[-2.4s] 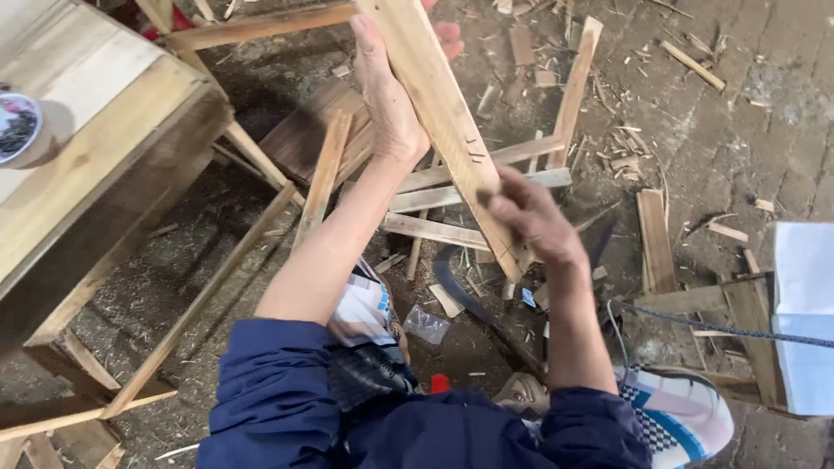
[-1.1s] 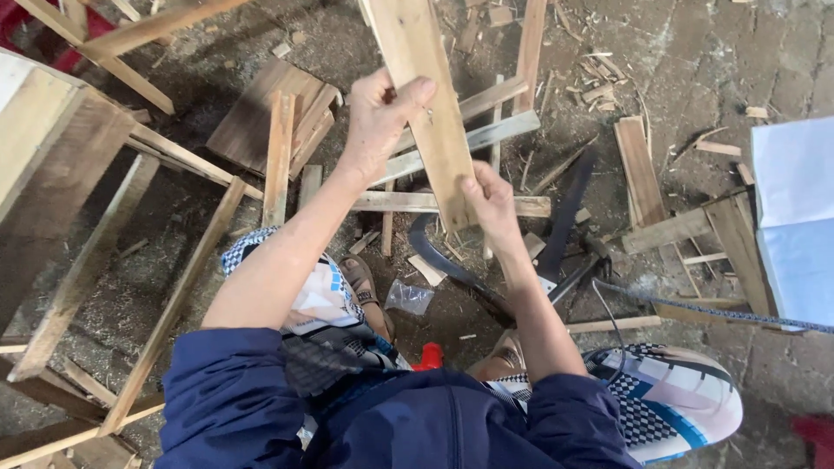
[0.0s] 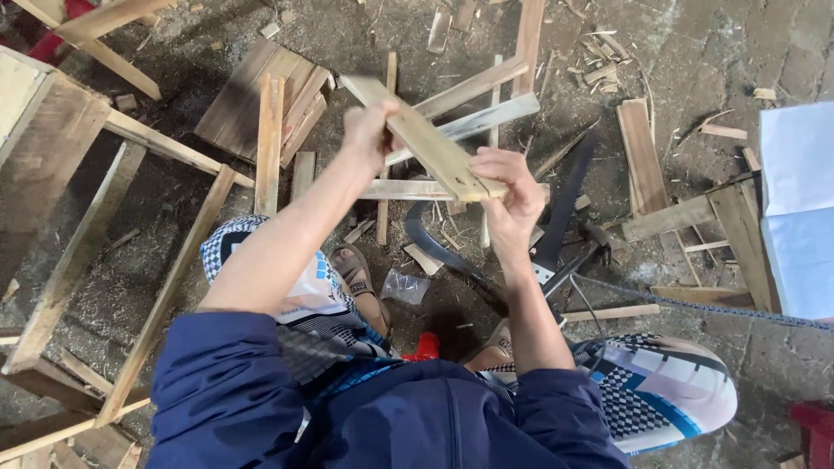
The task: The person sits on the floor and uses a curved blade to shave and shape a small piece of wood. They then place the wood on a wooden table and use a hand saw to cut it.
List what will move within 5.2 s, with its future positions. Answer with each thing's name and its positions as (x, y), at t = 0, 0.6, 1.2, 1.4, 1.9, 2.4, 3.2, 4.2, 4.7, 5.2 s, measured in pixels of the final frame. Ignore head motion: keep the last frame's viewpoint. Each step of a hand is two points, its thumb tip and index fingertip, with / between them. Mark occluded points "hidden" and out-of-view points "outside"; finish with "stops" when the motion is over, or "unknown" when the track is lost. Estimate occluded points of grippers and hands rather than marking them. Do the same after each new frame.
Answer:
light wooden plank: (424, 141) (462, 203) (412, 116) (425, 110) (434, 119) (442, 127) (405, 100) (458, 171) (422, 137) (389, 121)
left hand: (397, 101)/(380, 106) (467, 159)/(466, 147) (351, 11)/(356, 12) (400, 62)/(408, 66) (434, 98)/(435, 105) (444, 124)/(441, 108) (389, 72)/(385, 69) (459, 190)/(475, 136) (428, 143)/(420, 136) (386, 80)/(384, 74)
right hand: (478, 185)/(475, 171) (528, 155)/(514, 152) (455, 190)/(450, 178) (460, 182)/(455, 169) (464, 175)/(448, 166) (471, 175)/(424, 186) (548, 164)/(476, 129) (537, 161)/(517, 184) (446, 229)/(449, 218) (462, 264)/(464, 250)

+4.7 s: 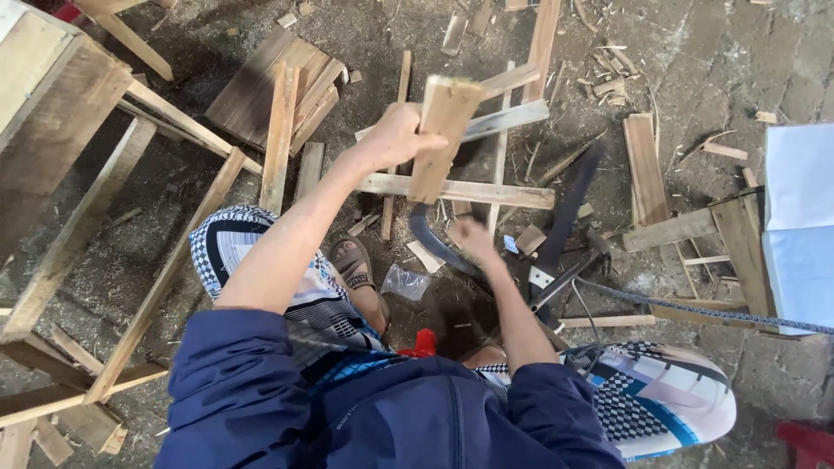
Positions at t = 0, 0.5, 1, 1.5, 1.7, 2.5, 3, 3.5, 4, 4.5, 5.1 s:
light wooden plank: (440, 138) (412, 120) (399, 111) (423, 143) (429, 162) (435, 171) (443, 177) (443, 177) (445, 177) (445, 168) (442, 184)
curved billhook blade with long handle: (472, 272) (476, 272) (478, 261) (486, 210) (471, 203) (451, 200) (452, 197) (446, 197) (448, 195) (451, 186) (464, 197)
left hand: (446, 145)/(438, 137) (413, 79)/(411, 74) (401, 78)/(397, 76) (434, 131)/(423, 134) (441, 157)/(430, 162) (441, 175)/(436, 174) (447, 182)/(432, 189) (455, 153)/(450, 144) (455, 157)/(453, 142) (456, 155)/(452, 149) (445, 186)/(436, 195)
right hand: (452, 234)/(456, 223) (465, 270)/(467, 256) (465, 244)/(472, 241) (484, 194)/(489, 188) (483, 183)/(495, 158) (464, 184)/(464, 167) (461, 184)/(460, 168) (460, 184)/(458, 172) (463, 182)/(463, 171) (465, 179)/(464, 167) (464, 189)/(469, 172)

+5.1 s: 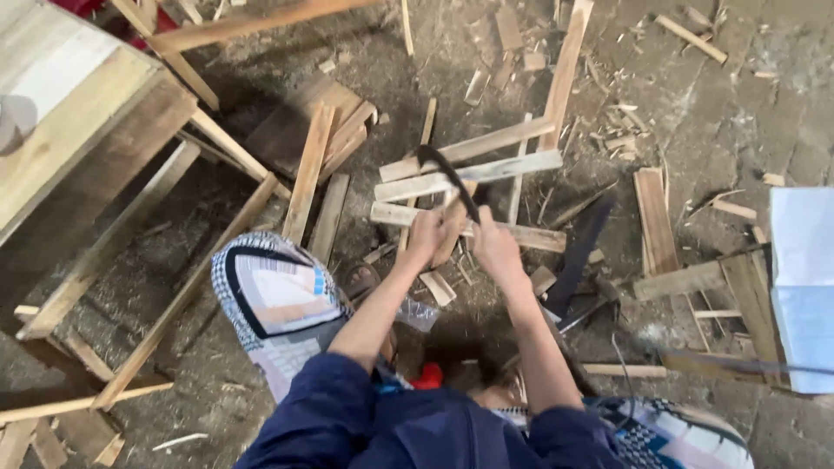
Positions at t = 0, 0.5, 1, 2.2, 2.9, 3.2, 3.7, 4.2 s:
light wooden plank: (453, 221) (457, 211) (446, 212) (475, 189) (489, 218) (477, 233) (457, 245) (460, 240)
curved billhook blade with long handle: (486, 234) (482, 233) (468, 249) (502, 229) (520, 231) (509, 236) (496, 236) (508, 235)
thin tapered wood strip: hidden hidden hidden (495, 179) (539, 205) (517, 205) (501, 205) (514, 206)
left hand: (456, 224)/(446, 231) (445, 217)/(417, 188) (362, 211)/(349, 198) (426, 244)/(419, 239) (456, 264)/(440, 238) (465, 247)/(463, 250) (464, 251)/(462, 252) (464, 246)/(468, 241)
right hand: (475, 228)/(480, 212) (472, 227)/(475, 207) (451, 239)/(456, 226) (494, 213)/(492, 216) (500, 219)/(512, 222) (487, 226)/(500, 240) (473, 234)/(484, 239) (484, 229)/(495, 233)

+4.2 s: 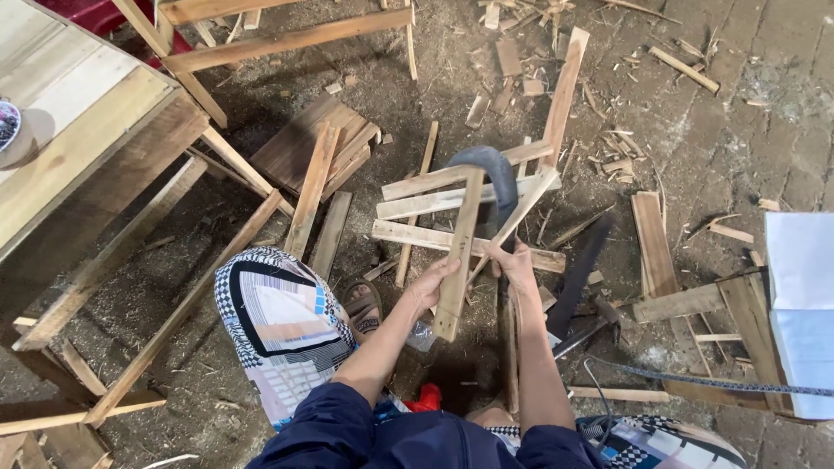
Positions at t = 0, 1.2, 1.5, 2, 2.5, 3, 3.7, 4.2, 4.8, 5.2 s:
light wooden plank: (460, 254) (392, 187) (402, 198) (413, 195) (448, 228) (460, 237) (455, 232) (466, 224) (454, 226) (447, 213)
curved billhook blade with long handle: (508, 250) (549, 275) (541, 296) (527, 298) (533, 256) (497, 257) (495, 256) (505, 255) (493, 255) (508, 253)
thin tapered wood strip: (513, 221) (550, 258) (563, 295) (567, 299) (603, 332) stops
left hand: (464, 261)/(468, 255) (404, 200)/(404, 195) (399, 195)/(423, 189) (403, 198)/(444, 188) (450, 206)/(465, 215) (454, 241)/(453, 242) (447, 240)/(444, 240) (453, 219)/(452, 204) (454, 215)/(453, 208) (444, 195)/(444, 187)
right hand: (484, 244)/(495, 248) (545, 244)/(548, 254) (565, 269)/(541, 282) (544, 280)/(534, 275) (518, 239)/(521, 232) (469, 253)/(474, 245) (468, 251)/(473, 236) (479, 244)/(482, 233) (469, 250)/(474, 258) (488, 235)/(495, 226)

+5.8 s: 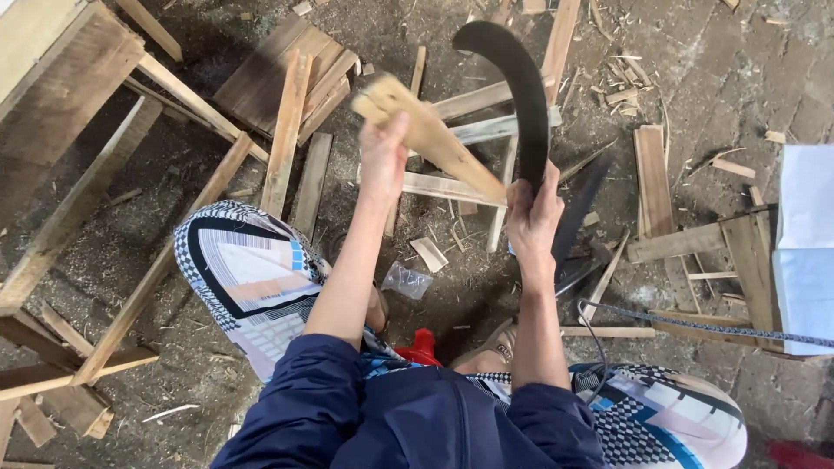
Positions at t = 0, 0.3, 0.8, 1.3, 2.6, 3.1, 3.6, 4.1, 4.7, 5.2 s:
light wooden plank: (427, 137) (384, 148) (386, 143) (444, 182) (455, 178) (452, 184) (453, 184) (453, 184) (459, 163) (482, 155)
curved billhook blade with long handle: (528, 193) (531, 194) (519, 192) (502, 191) (488, 194) (486, 197) (492, 185) (486, 191) (490, 188) (515, 179)
left hand: (406, 104)/(399, 97) (276, 118)/(332, 99) (302, 104)/(352, 104) (436, 157)/(433, 154) (460, 178)/(457, 175) (458, 186)/(450, 184) (445, 198)/(438, 184) (377, 154)/(381, 155) (360, 157)/(363, 153) (448, 214)/(436, 182)
right hand: (532, 180)/(531, 152) (523, 185)/(526, 165) (512, 189)/(514, 178) (492, 181)/(492, 167) (478, 189)/(478, 156) (472, 184)/(470, 153) (480, 181)/(490, 138) (473, 182)/(487, 153) (474, 181)/(493, 148) (503, 164)/(502, 160)

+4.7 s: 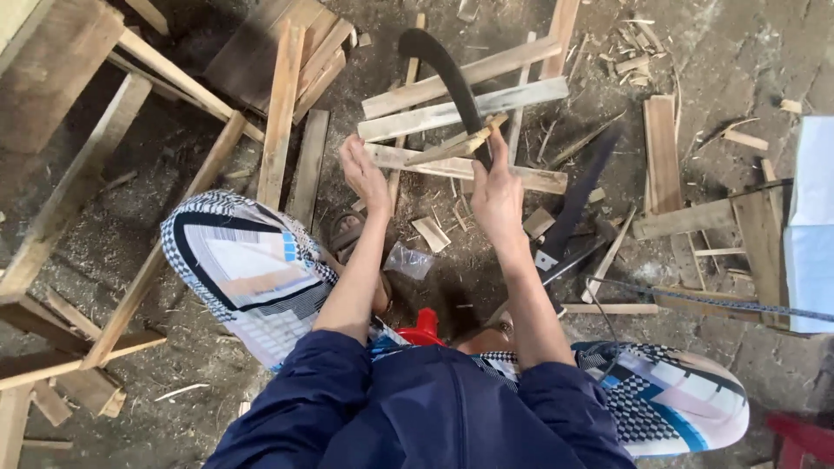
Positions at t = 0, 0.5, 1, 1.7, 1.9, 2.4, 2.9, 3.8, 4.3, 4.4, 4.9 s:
light wooden plank: (456, 143) (481, 135) (471, 146) (484, 166) (501, 154) (499, 149) (505, 161) (510, 161) (480, 173) (481, 170) (594, 147)
curved billhook blade with long handle: (489, 169) (514, 159) (505, 163) (522, 178) (530, 166) (514, 162) (542, 162) (566, 160) (532, 179) (532, 177) (664, 171)
narrow split wood slat: hidden hidden hidden (485, 154) (495, 140) (480, 117) (376, 130) (377, 166) (356, 195) (361, 198) (326, 211)
left hand: (354, 140)/(357, 135) (446, 197)/(433, 164) (431, 187)/(419, 196) (441, 206)/(425, 219) (453, 201)/(438, 215) (472, 132)/(476, 133) (375, 126)/(379, 125) (344, 157)/(364, 158) (377, 189)/(377, 198) (379, 196)/(379, 201) (321, 204)/(329, 211)
right hand: (472, 162)/(492, 127) (502, 143)/(501, 139) (497, 150)/(506, 145) (515, 163)/(517, 160) (523, 151)/(521, 145) (505, 143)/(507, 130) (534, 142)/(535, 138) (556, 145)/(558, 153) (506, 162)/(520, 176) (503, 167)/(515, 173) (668, 142)/(683, 154)

